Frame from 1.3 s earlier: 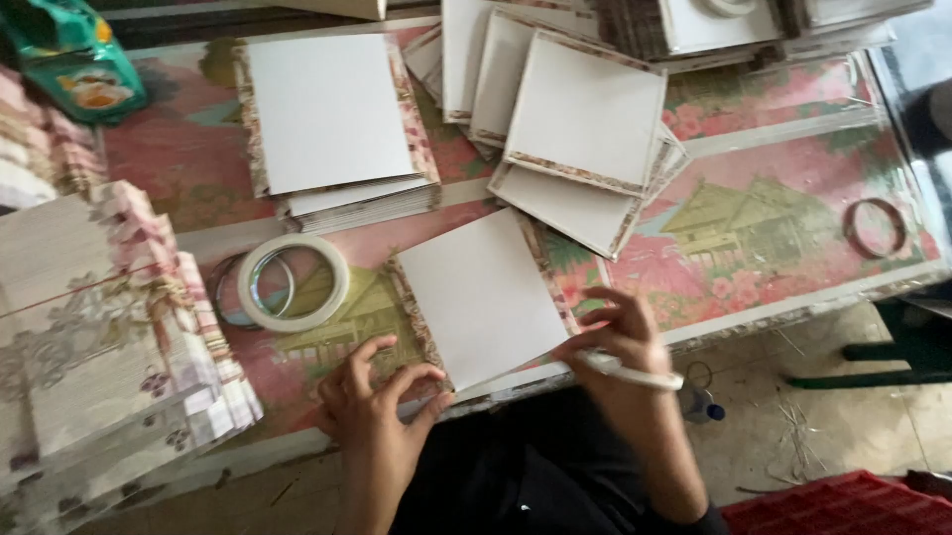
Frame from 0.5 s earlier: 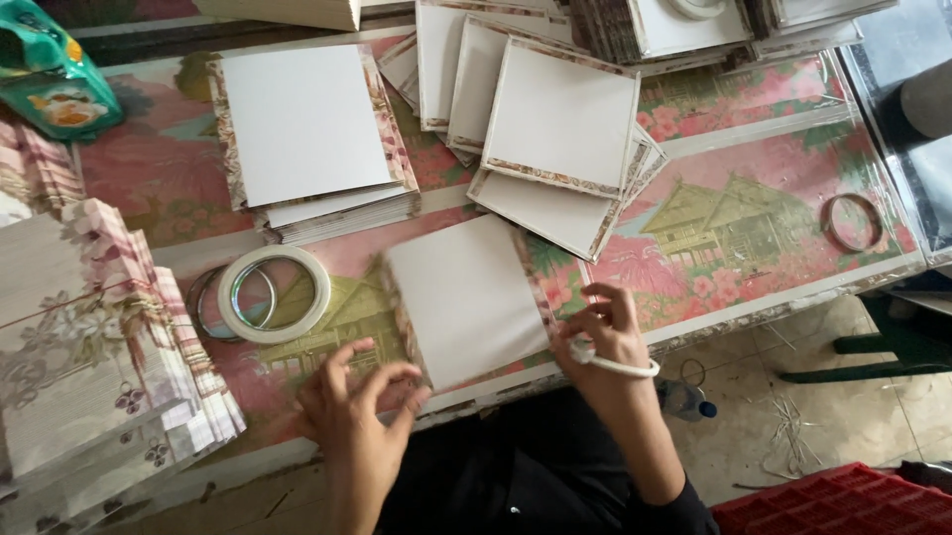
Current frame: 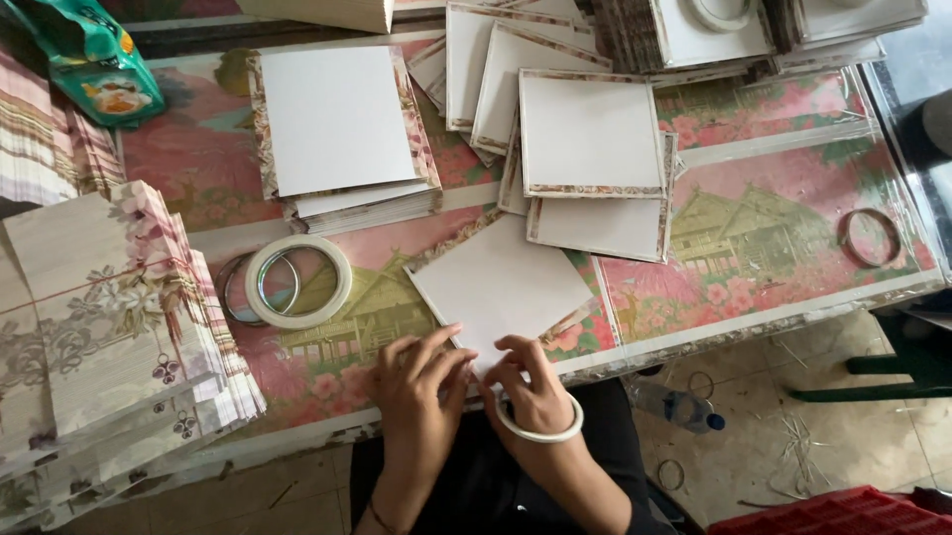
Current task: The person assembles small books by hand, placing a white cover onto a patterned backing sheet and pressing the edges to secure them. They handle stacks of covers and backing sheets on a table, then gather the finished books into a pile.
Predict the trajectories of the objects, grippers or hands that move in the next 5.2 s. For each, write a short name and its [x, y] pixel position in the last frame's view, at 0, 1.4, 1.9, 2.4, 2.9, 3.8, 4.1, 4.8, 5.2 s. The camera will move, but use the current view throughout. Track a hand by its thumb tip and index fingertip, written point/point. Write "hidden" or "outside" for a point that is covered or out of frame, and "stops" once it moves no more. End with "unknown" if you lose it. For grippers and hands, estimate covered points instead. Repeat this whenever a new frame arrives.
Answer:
white card with floral border: [500, 294] [503, 291] [499, 290] [470, 297] [484, 325] [489, 301] stops
thin white tape roll: [538, 415] [667, 327] [650, 325] [545, 403] [518, 449] [541, 417] [538, 405] [659, 359] [639, 361]
left hand: [472, 364]/[473, 356] [489, 386]/[473, 366] [490, 387]/[473, 368] [436, 346]/[407, 327] [459, 405]/[450, 377] [454, 392]/[446, 349] [445, 389]/[447, 360] [457, 394]/[442, 365] [455, 396]/[442, 364]
right hand: [488, 383]/[493, 376] [598, 307]/[606, 306] [596, 306]/[599, 304] [498, 390]/[498, 385] [462, 421]/[465, 416] [475, 386]/[483, 382] [474, 379]/[485, 379] [586, 334]/[594, 334] [582, 331]/[587, 331]

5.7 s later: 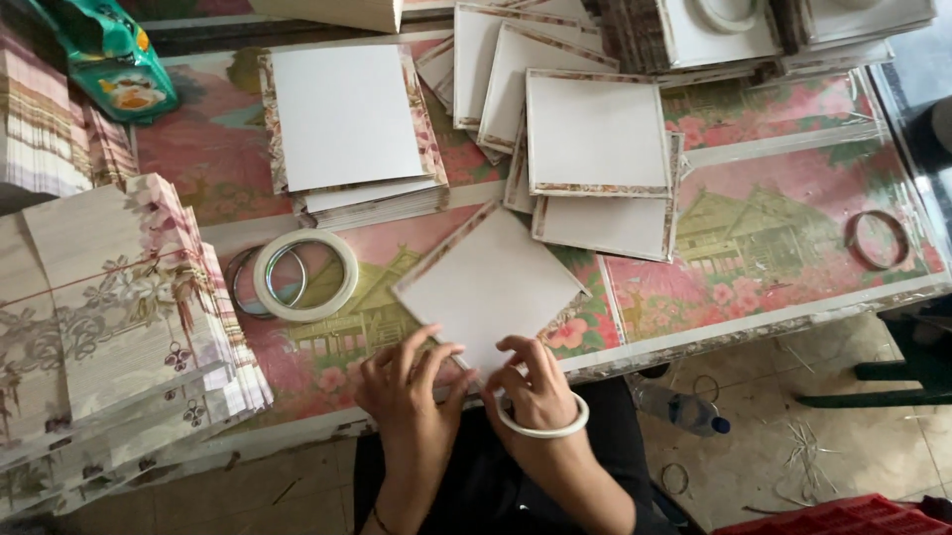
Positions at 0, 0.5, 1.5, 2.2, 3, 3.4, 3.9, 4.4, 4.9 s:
white card with floral border: [489, 290] [490, 293] [487, 291] [465, 295] [467, 294] [506, 355] [615, 184] [613, 141] [613, 141]
white card with floral border: [347, 117] [347, 117] [347, 117] [347, 117] [347, 117] [347, 117] [347, 117] [358, 136] [462, 292]
thin white tape roll: [541, 413] [560, 425] [660, 324] [609, 365] [621, 411] [626, 432] [767, 257] [720, 358] [646, 401]
left hand: [474, 371]/[462, 354] [466, 383]/[452, 359] [477, 392]/[451, 374] [425, 374]/[384, 353] [542, 351]/[522, 311] [578, 460]/[556, 373] [449, 306]/[408, 258] [373, 223]/[381, 178] [484, 362]/[482, 343]
right hand: [488, 387]/[492, 386] [498, 387]/[498, 382] [590, 305]/[598, 306] [550, 342]/[559, 341] [569, 367]/[570, 363] [570, 405]/[583, 385] [698, 233]/[737, 198] [654, 308]/[686, 275] [579, 360]/[575, 349]

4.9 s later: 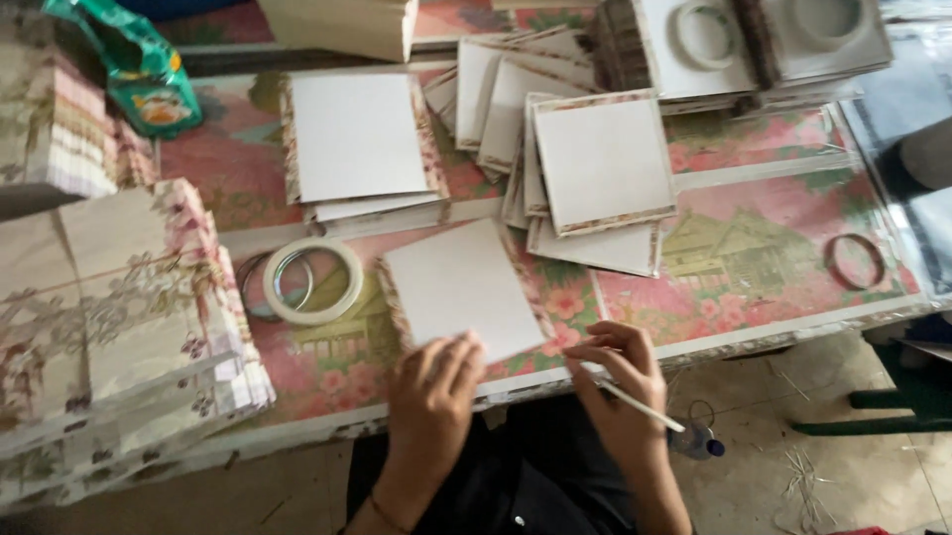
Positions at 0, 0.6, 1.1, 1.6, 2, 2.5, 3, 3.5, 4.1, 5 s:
white card with floral border: [463, 294] [463, 308] [461, 304] [458, 306] [463, 307] [473, 308] [498, 301] stops
thin white tape roll: [635, 401] [505, 405] [499, 403] [581, 385] [619, 362] [587, 395] [525, 420] [546, 404] [547, 398] [642, 364]
left hand: [482, 363]/[480, 344] [423, 393]/[415, 380] [424, 393]/[416, 379] [429, 403]/[413, 386] [428, 402]/[410, 388] [405, 368]/[390, 344] [456, 373]/[452, 366] [461, 384]/[450, 378] stops
right hand: [572, 362]/[568, 351] [443, 397]/[443, 399] [439, 392]/[443, 393] [508, 371]/[518, 367] [558, 344]/[568, 346] [536, 384]/[542, 385] [466, 402]/[459, 359] [486, 376]/[491, 373] [485, 376]/[492, 374] [587, 341]/[595, 343]

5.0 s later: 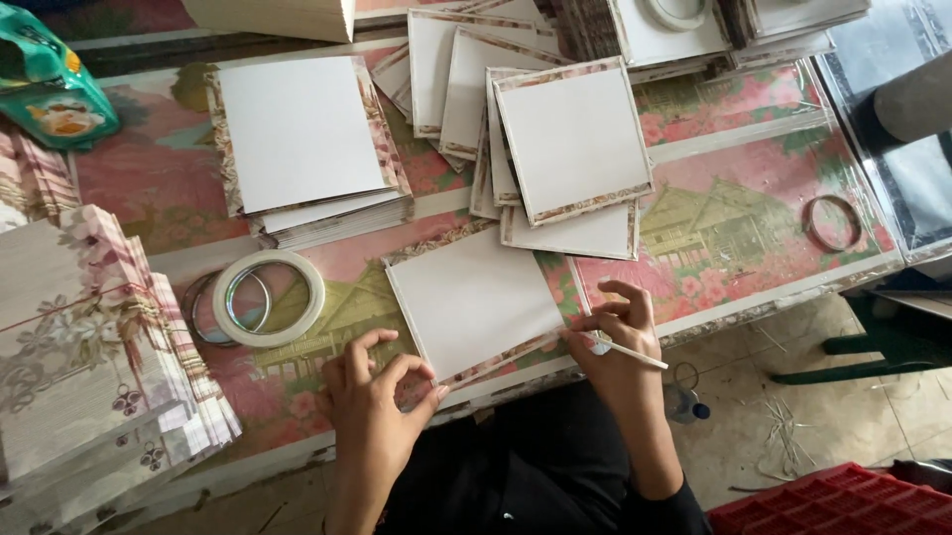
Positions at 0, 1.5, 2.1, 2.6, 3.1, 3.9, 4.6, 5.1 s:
thin white tape roll: [626, 351] [532, 404] [623, 339] [614, 323] [567, 399] [555, 429] [550, 390] [644, 323]
left hand: [443, 394]/[428, 383] [445, 401]/[439, 377] [458, 401]/[437, 382] [454, 399]/[437, 385] [409, 370]/[371, 345] [457, 379]/[451, 361] [471, 389]/[455, 363] [468, 389]/[456, 373]
right hand: [568, 331]/[576, 333] [468, 382]/[476, 378] [550, 324]/[558, 319] [559, 307]/[565, 304] [522, 387]/[534, 387] [493, 399]/[493, 387] [484, 375]/[492, 370] [571, 310]/[583, 306]

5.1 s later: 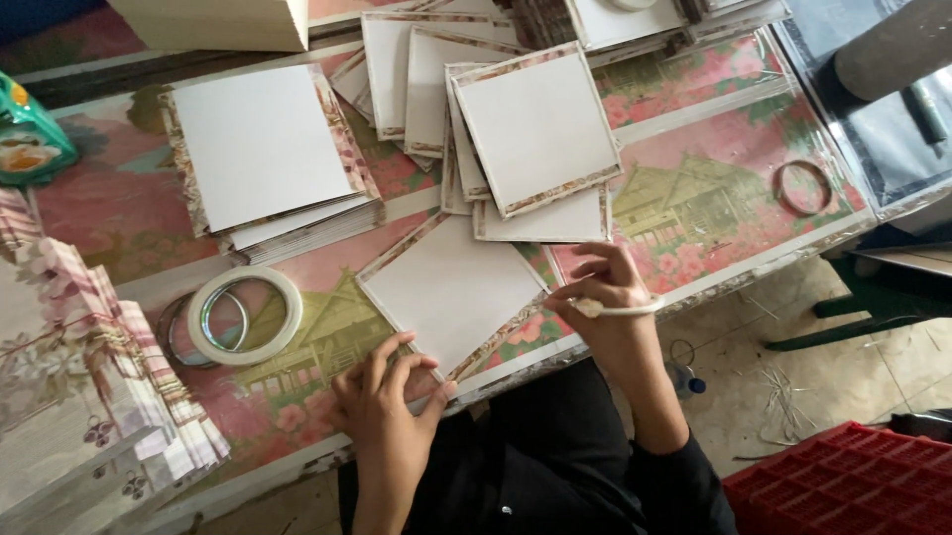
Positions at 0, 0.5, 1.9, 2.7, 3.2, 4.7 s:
white card with floral border: [452, 297] [452, 297] [429, 295] [551, 156] [529, 129] [529, 129]
white card with floral border: [262, 147] [262, 147] [262, 147] [262, 147] [262, 147] [442, 323]
thin white tape roll: [617, 309] [609, 305] [615, 422] [709, 208] [625, 323] [487, 424]
left hand: [451, 390]/[437, 376] [444, 396]/[436, 380] [506, 342]/[486, 288] [456, 390]/[424, 343] [324, 255]/[292, 195] [398, 424]/[395, 408]
right hand: [545, 303]/[556, 298] [550, 297]/[556, 292] [558, 377]/[559, 372] [646, 189]/[692, 151] [549, 282]/[568, 249] [416, 422]/[420, 421]

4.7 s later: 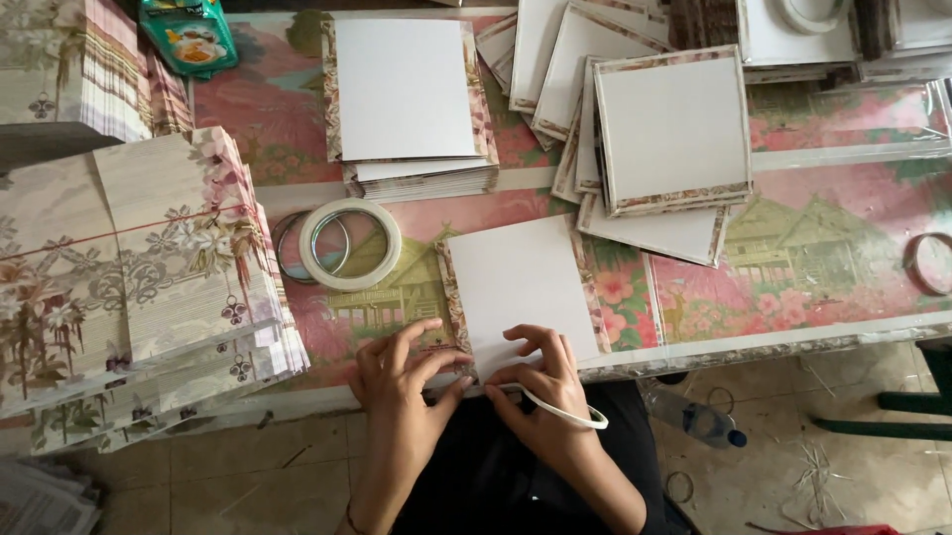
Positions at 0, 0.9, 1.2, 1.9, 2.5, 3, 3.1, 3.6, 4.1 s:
white card with floral border: [524, 300] [525, 295] [521, 296] [523, 294] [529, 291] [549, 287] stops
thin white tape roll: [558, 407] [556, 412] [579, 426] [680, 368] [662, 384] [579, 416] [586, 417] [605, 405] [603, 388]
left hand: [467, 383]/[469, 367] [472, 387]/[471, 366] [471, 387]/[464, 368] [471, 387]/[461, 369] [463, 366]/[456, 351] [516, 359]/[509, 358] [509, 363]/[507, 353] [518, 375]/[505, 352] [525, 373]/[510, 353]
right hand: [488, 386]/[492, 386] [481, 384]/[488, 382] [512, 385]/[517, 360] [609, 342]/[618, 342] [604, 347]/[611, 344] [525, 379]/[527, 378] [521, 383]/[530, 338] [546, 370]/[550, 369] [540, 363]/[547, 362]

